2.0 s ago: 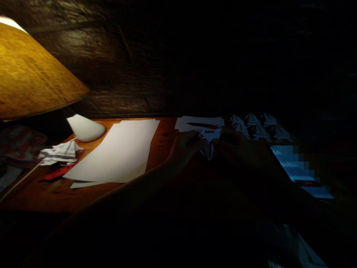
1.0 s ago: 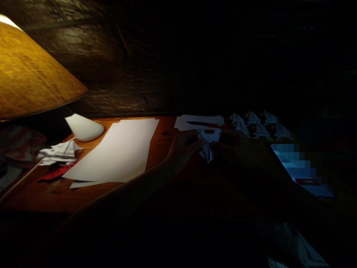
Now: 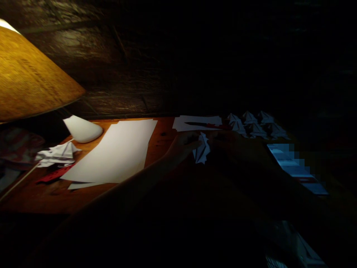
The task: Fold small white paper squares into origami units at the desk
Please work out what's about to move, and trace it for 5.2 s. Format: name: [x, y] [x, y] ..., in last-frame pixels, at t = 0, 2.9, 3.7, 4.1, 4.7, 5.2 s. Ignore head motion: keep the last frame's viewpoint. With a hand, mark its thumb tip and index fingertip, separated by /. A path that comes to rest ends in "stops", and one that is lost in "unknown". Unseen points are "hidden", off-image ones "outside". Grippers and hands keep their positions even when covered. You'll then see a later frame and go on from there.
left hand: [202, 142]/[200, 141] [195, 163]/[197, 167] [195, 155]/[201, 143] [202, 167]/[204, 145] stops
right hand: [208, 141]/[211, 143] [210, 162]/[200, 157] [206, 158]/[198, 142] [207, 168]/[201, 143] [206, 166]/[201, 142] [205, 172]/[201, 141]

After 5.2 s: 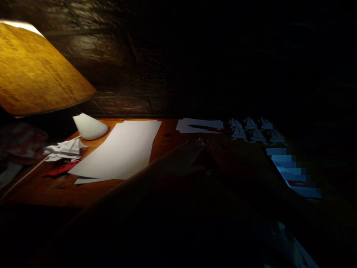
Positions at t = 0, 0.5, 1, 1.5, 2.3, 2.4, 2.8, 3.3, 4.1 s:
white folded paper origami unit: [204, 153] [205, 154] [203, 154] [205, 154] [202, 140] [203, 140] [207, 142] [204, 144] [204, 145]
left hand: [204, 169]/[206, 147] [202, 167]/[206, 146] [201, 168]/[206, 145] [200, 168]/[206, 146] [195, 143]/[194, 133] [196, 141]/[195, 133] [202, 138]/[199, 139] [200, 134]/[199, 135] [201, 140]/[198, 131]
right hand: [207, 173]/[203, 143] [210, 176]/[204, 146] [211, 177]/[204, 145] [208, 171]/[202, 153] [212, 148]/[210, 140] [212, 148]/[211, 140] [210, 146]/[213, 141] [209, 151]/[210, 150] [211, 146]/[212, 140]

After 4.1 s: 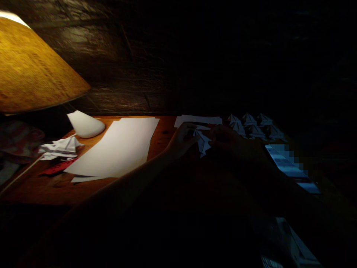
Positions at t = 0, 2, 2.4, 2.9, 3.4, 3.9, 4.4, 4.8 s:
left hand: [200, 137]/[196, 128] [198, 147]/[202, 146] [197, 149]/[201, 148] [197, 151]/[203, 152] [198, 151]/[203, 152] [197, 149]/[202, 149] [197, 143]/[200, 143] [200, 137]/[200, 139]

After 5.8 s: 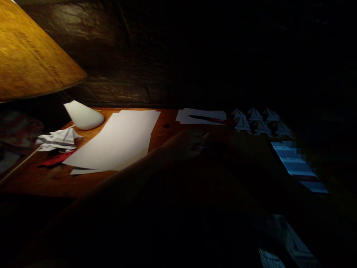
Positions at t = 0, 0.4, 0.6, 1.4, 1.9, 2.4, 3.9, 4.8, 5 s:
left hand: [200, 148]/[204, 149] [201, 148]/[200, 152] [200, 148]/[200, 152] [201, 144]/[201, 148] [203, 145]/[199, 147] [201, 145]/[199, 144] [202, 146]/[203, 143] [201, 146]/[199, 137] [200, 146]/[200, 138]
right hand: [213, 153]/[208, 147] [212, 148]/[205, 146] [212, 147]/[205, 145] [210, 145]/[208, 145] [208, 148]/[210, 147] unknown

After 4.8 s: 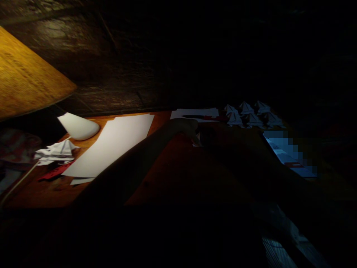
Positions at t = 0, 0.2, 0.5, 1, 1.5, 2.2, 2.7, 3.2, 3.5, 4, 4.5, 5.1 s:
left hand: [196, 145]/[193, 136] [196, 145]/[195, 136] [196, 149]/[202, 148] [197, 139]/[201, 134] [199, 132]/[196, 133] [200, 137]/[194, 140] [199, 134]/[195, 138] [200, 134]/[198, 134] [196, 129]/[195, 128] [196, 134]/[199, 133] [195, 136]/[198, 137] [199, 139]/[195, 140]
right hand: [203, 143]/[197, 134] [204, 141]/[202, 132] [206, 141]/[202, 140] [204, 141]/[200, 137] [205, 135]/[207, 136] [201, 136]/[206, 141] [203, 133]/[205, 136] [201, 132]/[203, 136] [200, 133]/[203, 132] [199, 137]/[195, 135] [200, 139]/[196, 137] [201, 138]/[204, 143]

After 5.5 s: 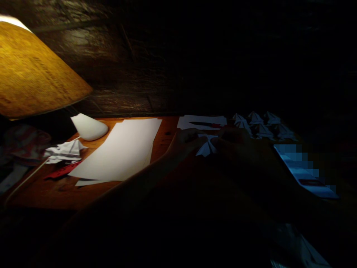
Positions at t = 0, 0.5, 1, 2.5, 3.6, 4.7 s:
white folded paper origami unit: [207, 145] [206, 142] [208, 146] [205, 132] [210, 140] [212, 132]
left hand: [209, 139]/[207, 140] [207, 142]/[203, 145] [209, 147]/[201, 149] [205, 142]/[199, 131] [205, 143]/[209, 137] [195, 130]/[204, 133]
right hand: [212, 140]/[219, 144] [209, 144]/[215, 140] [210, 148]/[218, 144] [211, 142]/[209, 131] [216, 144]/[212, 138] [223, 141]/[220, 143]

